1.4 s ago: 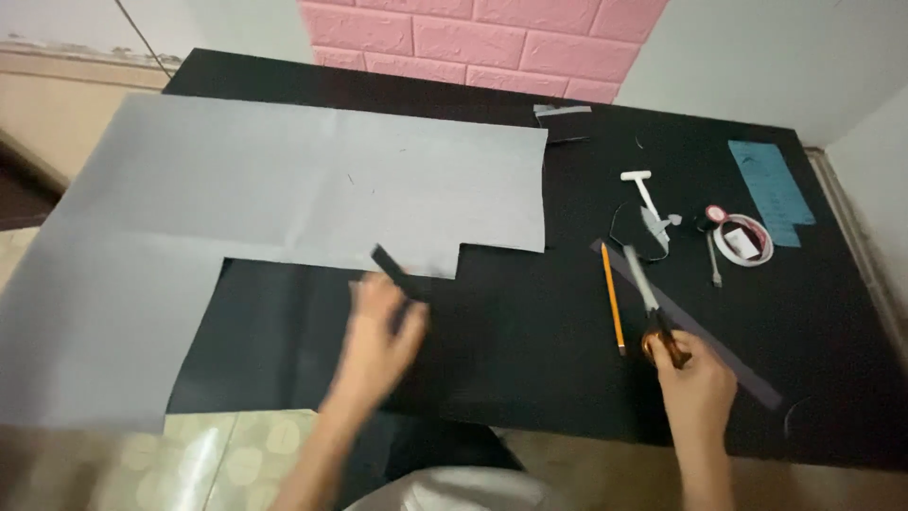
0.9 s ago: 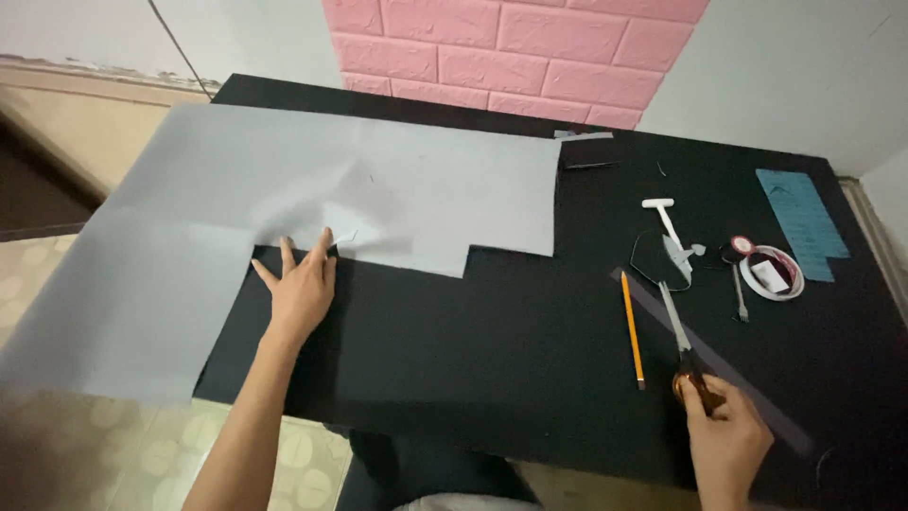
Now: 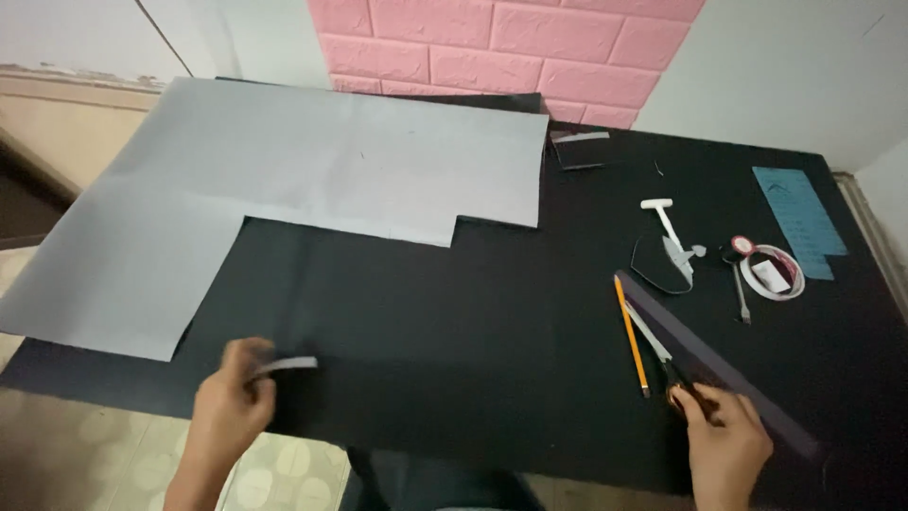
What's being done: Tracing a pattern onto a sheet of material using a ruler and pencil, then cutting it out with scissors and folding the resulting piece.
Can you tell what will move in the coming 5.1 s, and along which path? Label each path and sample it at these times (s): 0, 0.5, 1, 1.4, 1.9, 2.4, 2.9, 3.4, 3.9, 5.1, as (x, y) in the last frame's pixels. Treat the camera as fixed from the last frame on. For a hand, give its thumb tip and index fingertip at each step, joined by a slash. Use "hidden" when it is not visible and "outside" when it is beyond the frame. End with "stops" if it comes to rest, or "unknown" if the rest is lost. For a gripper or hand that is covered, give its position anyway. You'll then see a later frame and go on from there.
large grey and black sheet: (277, 192) (275, 196) (328, 113) (335, 146) (332, 155) stops
short black strip with grey back: (284, 366) (308, 331) (336, 102) (345, 137) (520, 286) (541, 337) (576, 297) (536, 263) (516, 255) (519, 265)
black and grey cut-out piece: (667, 263) (667, 263) (667, 263) (667, 263) (667, 263) (667, 263) (667, 263) (667, 261) (608, 227) (538, 289)
left hand: (259, 382)/(266, 351) (271, 313)/(299, 298) (316, 96)/(310, 38) (343, 139)/(342, 145) (529, 302)/(517, 341) (509, 296)/(522, 306) (556, 303)/(558, 303) (520, 273)/(523, 271) (502, 260)/(503, 247) (527, 273)/(521, 276)
right hand: (680, 396)/(695, 388) (707, 390)/(711, 383) (731, 385)/(729, 366) (714, 388)/(715, 365) (542, 301)/(534, 281) (578, 312)/(579, 305) (648, 298)/(637, 294) (657, 285)/(693, 287) (637, 249)/(663, 232) (558, 276)/(539, 269)

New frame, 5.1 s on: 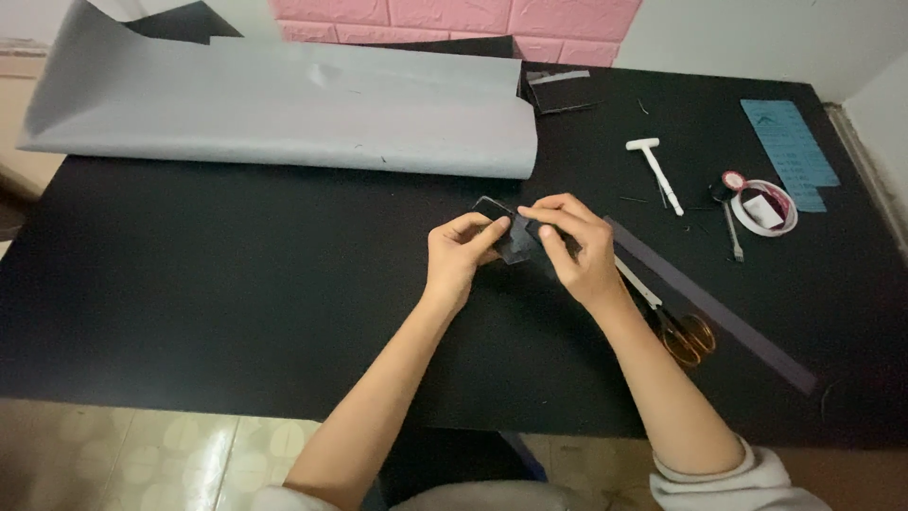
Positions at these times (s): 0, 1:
short black strip with grey back: (499, 212) (518, 213)
left hand: (510, 221)/(503, 226) (510, 217)/(509, 200)
right hand: (543, 219)/(522, 213) (541, 219)/(544, 193)

